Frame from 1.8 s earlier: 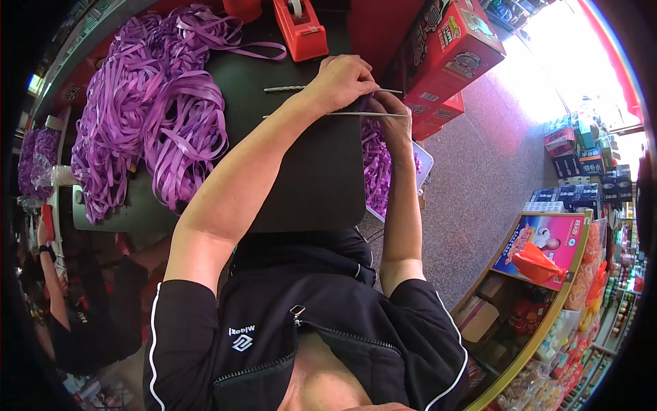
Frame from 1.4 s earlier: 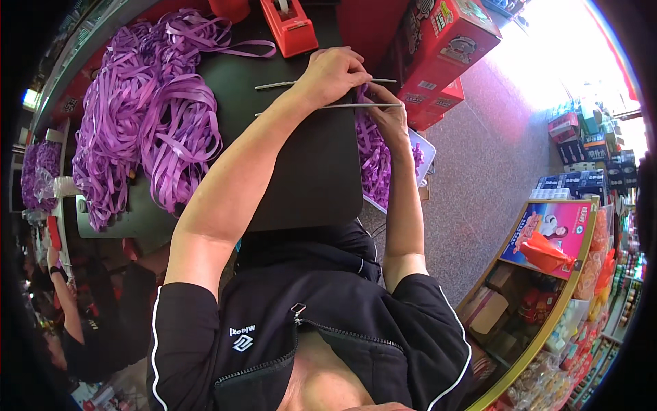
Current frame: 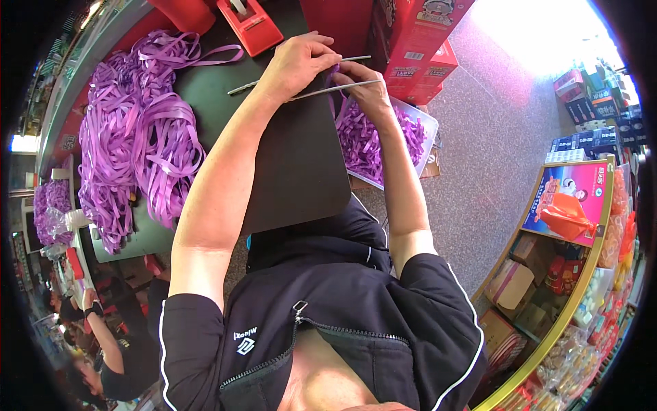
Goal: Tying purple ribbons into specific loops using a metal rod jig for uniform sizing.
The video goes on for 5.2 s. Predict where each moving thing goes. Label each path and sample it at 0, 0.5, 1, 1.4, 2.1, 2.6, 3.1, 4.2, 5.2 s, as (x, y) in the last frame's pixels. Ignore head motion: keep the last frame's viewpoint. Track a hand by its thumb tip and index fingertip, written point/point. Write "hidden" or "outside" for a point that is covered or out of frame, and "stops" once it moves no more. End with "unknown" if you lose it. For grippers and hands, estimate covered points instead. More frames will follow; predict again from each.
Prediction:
purple ribbon: (335, 78) (341, 86) (341, 92) (339, 94) (340, 98) (343, 99) (345, 95) (345, 98) (391, 155)
right hand: (336, 75)/(335, 67) (351, 96)/(351, 90) (352, 121)/(354, 115) (355, 129)/(353, 130) (352, 135)/(348, 137) (353, 136)/(351, 136) (362, 125)/(355, 129) (356, 142)/(357, 137) (430, 264)/(425, 248)

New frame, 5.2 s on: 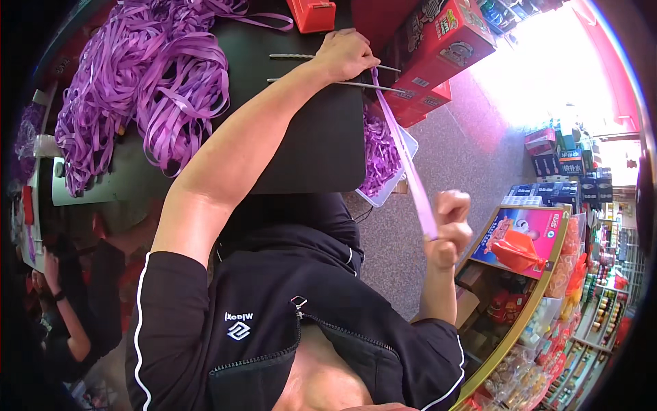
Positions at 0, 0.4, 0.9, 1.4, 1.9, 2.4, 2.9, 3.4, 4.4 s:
purple ribbon: (402, 152) (415, 48) (370, 56) (363, 84) (383, 115) (387, 79) (390, 75) (379, 111) (387, 81)
left hand: (377, 64)/(367, 62) (367, 69)/(369, 67) stops
right hand: (431, 244)/(424, 233) (517, 17)/outside (381, 1)/(361, 5) (361, 111)/(353, 111) (412, 170)/(391, 164) (463, 63)/(416, 59) (441, 41)/(413, 43) (381, 175)/(381, 168) (418, 70)/(415, 58)

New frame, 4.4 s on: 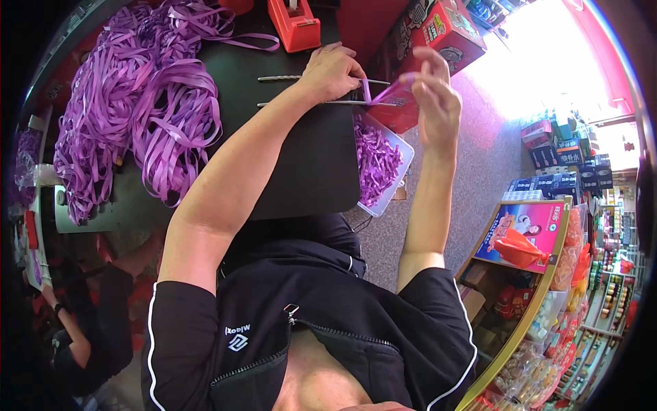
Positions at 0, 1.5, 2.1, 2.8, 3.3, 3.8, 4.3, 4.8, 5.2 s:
left hand: (357, 83)/(361, 77) (359, 82)/(365, 73) (357, 82)/(361, 76) (359, 83)/(362, 76) (363, 63)/(386, 78) (364, 58)/(379, 74) (367, 61)/(387, 69) (365, 62)/(393, 63) (364, 63)/(390, 61)
right hand: (408, 87)/(404, 75) (365, 79)/(360, 70) (371, 127)/(370, 119) (383, 104)/(374, 112) (393, 102)/(378, 108) (340, 1)/(337, 0) outside/(322, 2) (325, 12)/(329, 22) (327, 19)/(328, 28)

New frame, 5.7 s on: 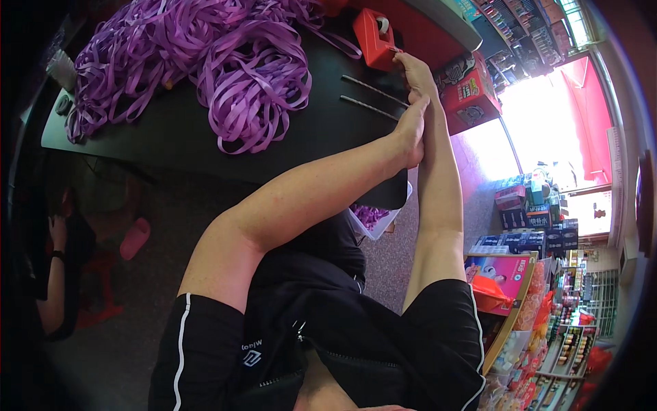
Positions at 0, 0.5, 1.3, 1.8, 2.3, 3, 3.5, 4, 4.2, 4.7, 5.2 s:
small piece of clear tape: (394, 49) (387, 45) (436, 119) (427, 117) (418, 116) hidden hidden hidden hidden hidden hidden
left hand: (423, 95)/(438, 105) (417, 86)/(437, 99) (436, 112)/(432, 108) (437, 112)/(433, 113) (423, 97)/(418, 101) (423, 97)/(420, 100) (422, 96)/(420, 98) (421, 97)/(413, 101) stops
right hand: (397, 55)/(391, 61) (392, 50)/(386, 57) (451, 115)/(440, 121) (449, 121)/(433, 117) (425, 116)/(418, 116) (414, 119)/(416, 121) (416, 118)/(418, 122) (402, 123)/(394, 112) (405, 124)/(396, 118) (416, 121)/(406, 119) (429, 122)/(413, 125)

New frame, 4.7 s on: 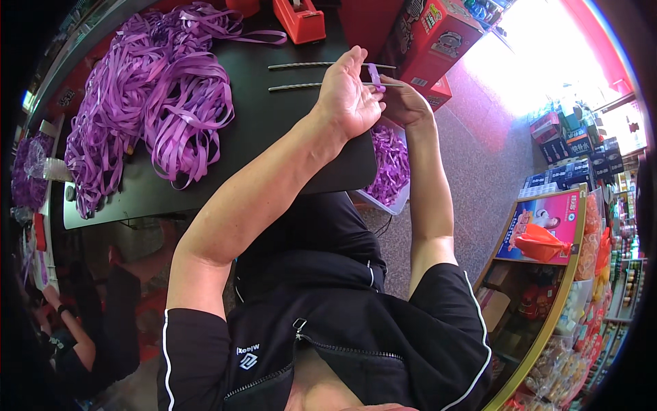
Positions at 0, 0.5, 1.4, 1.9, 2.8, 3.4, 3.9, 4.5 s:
left hand: (356, 49)/(366, 56) (353, 45)/(367, 56) (344, 40)/(364, 57) (348, 39)/(364, 57) (347, 37)/(365, 55) (348, 38)/(364, 55) (368, 40)/(367, 35) (349, 88)/(352, 67)
right hand: (384, 76)/(373, 78) (401, 71)/(386, 82) (371, 80)/(363, 76) (400, 81)/(395, 84) (383, 73)/(387, 78) (379, 75)/(381, 81) (397, 52)/(393, 62) (371, 64)/(368, 65)

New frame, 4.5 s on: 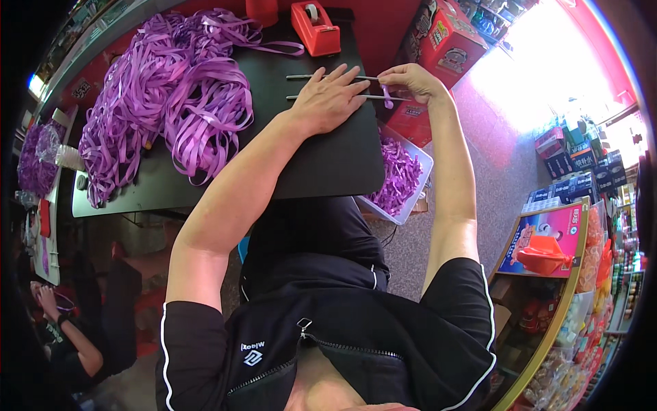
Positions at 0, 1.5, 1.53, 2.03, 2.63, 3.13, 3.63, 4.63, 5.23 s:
purple ribbon: hidden hidden hidden hidden (209, 82) (198, 89) (343, 211) (460, 145) (394, 89)
left hand: (362, 101)/(364, 81) outside outside (216, 288)/(244, 274) (269, 249)/(256, 231) (268, 253)/(254, 237) (311, 282)/(318, 248) (477, 122)/(474, 128) (392, 65)/(384, 65)
right hand: (383, 79)/(379, 79) (417, 111)/(411, 103) (395, 107)/(387, 99) (234, 119)/(233, 105) (217, 75)/(216, 67) (235, 58)/(218, 74) (364, 139)/(326, 152) (462, 146)/(456, 137) (399, 96)/(388, 93)

